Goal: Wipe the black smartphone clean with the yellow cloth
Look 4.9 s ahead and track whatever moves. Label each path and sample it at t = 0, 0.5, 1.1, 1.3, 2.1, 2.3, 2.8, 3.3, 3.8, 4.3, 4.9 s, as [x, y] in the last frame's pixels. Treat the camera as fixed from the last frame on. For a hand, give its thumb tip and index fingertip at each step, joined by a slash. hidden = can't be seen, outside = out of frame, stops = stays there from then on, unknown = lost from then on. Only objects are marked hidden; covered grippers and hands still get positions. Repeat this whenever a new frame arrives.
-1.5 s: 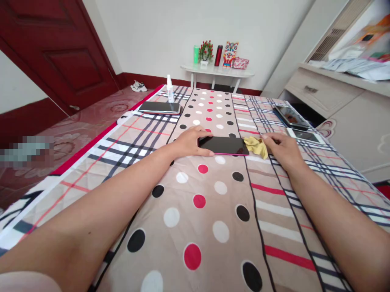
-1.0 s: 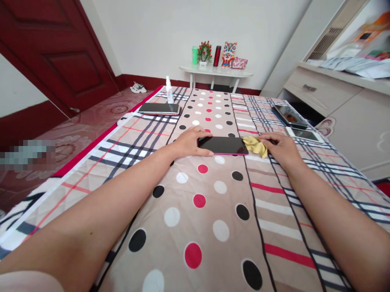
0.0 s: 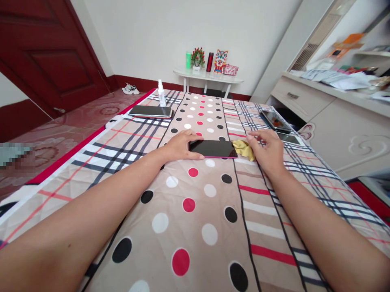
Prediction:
black smartphone with pink-purple edges: [213, 148] [210, 148] [213, 149] [217, 151] [221, 154] [224, 154] [223, 155] [224, 154] [223, 153] [218, 156] [226, 144]
yellow cloth: [244, 149] [230, 142] [241, 146] [229, 144] [227, 142] [209, 147] [210, 151] [232, 150] [217, 153] [218, 142] [242, 134]
left hand: [204, 159]/[206, 140] [203, 160]/[205, 136] [201, 160]/[205, 135] [205, 162]/[209, 136] [212, 171]/[213, 130] [212, 172]/[214, 127] [208, 172]/[212, 131] [211, 168]/[214, 135] [210, 168]/[214, 135] [210, 168]/[216, 134] [211, 145]/[213, 140]
right hand: [249, 137]/[248, 136] [227, 150]/[222, 149] [244, 141]/[242, 141] [233, 140]/[229, 140] [231, 142]/[226, 143] [212, 149]/[206, 149] [218, 155]/[212, 156] [241, 152]/[239, 151] [226, 158]/[222, 155] [219, 151]/[212, 150] [254, 132]/[248, 128]

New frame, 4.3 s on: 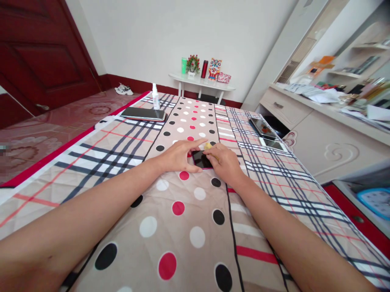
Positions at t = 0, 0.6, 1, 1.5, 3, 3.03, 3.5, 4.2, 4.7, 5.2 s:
black smartphone with pink-purple edges: [208, 160] [216, 148] [215, 148] [209, 147] [205, 144] [205, 143] [206, 146] [207, 153] [208, 158] [214, 151]
yellow cloth: [208, 147] [230, 139] [231, 138] [220, 140] [227, 149] [226, 148] [224, 149] [200, 154] [209, 149] [201, 149]
left hand: [200, 171]/[207, 138] [202, 150]/[203, 144] [200, 147]/[201, 149] [200, 145]/[197, 152] [193, 140]/[191, 145] [193, 140]/[191, 145] [197, 141]/[192, 149] [200, 157]/[196, 161] [205, 168]/[194, 158] [203, 167]/[193, 156]
right hand: [209, 155]/[203, 154] [241, 138]/[237, 134] [243, 136]/[237, 133] [226, 142]/[221, 137] [230, 149]/[225, 144] [230, 149]/[225, 144] [227, 151]/[225, 146] [206, 155]/[204, 151] [215, 157]/[206, 153] [205, 158]/[196, 157]

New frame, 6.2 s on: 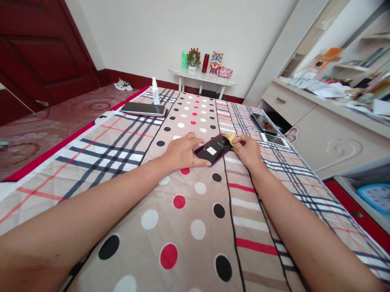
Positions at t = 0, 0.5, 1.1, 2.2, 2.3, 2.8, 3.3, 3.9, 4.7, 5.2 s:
black smartphone with pink-purple edges: [214, 149] [215, 147] [209, 131] [213, 136] [213, 136] [218, 138] [220, 142] [249, 134] hidden hidden
yellow cloth: [230, 138] [231, 138] [222, 151] [228, 150] [228, 150] [228, 150] [228, 150] [208, 148] stops
left hand: [209, 165]/[205, 144] [208, 162]/[209, 147] [199, 139]/[199, 143] [199, 139]/[198, 139] [201, 139]/[197, 139] [205, 141]/[197, 142] [207, 142]/[200, 144] [207, 140]/[201, 142] stops
right hand: [236, 144]/[233, 143] [235, 144]/[232, 143] [226, 143]/[224, 143] [231, 135]/[230, 135] [230, 136]/[230, 138] [231, 136]/[228, 135] [232, 135]/[228, 137] [264, 130]/[268, 127] unknown

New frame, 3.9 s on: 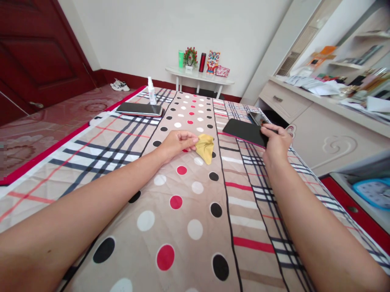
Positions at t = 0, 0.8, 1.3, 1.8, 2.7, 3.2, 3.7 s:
black smartphone with pink-purple edges: [246, 132] hidden hidden hidden [274, 139] hidden hidden

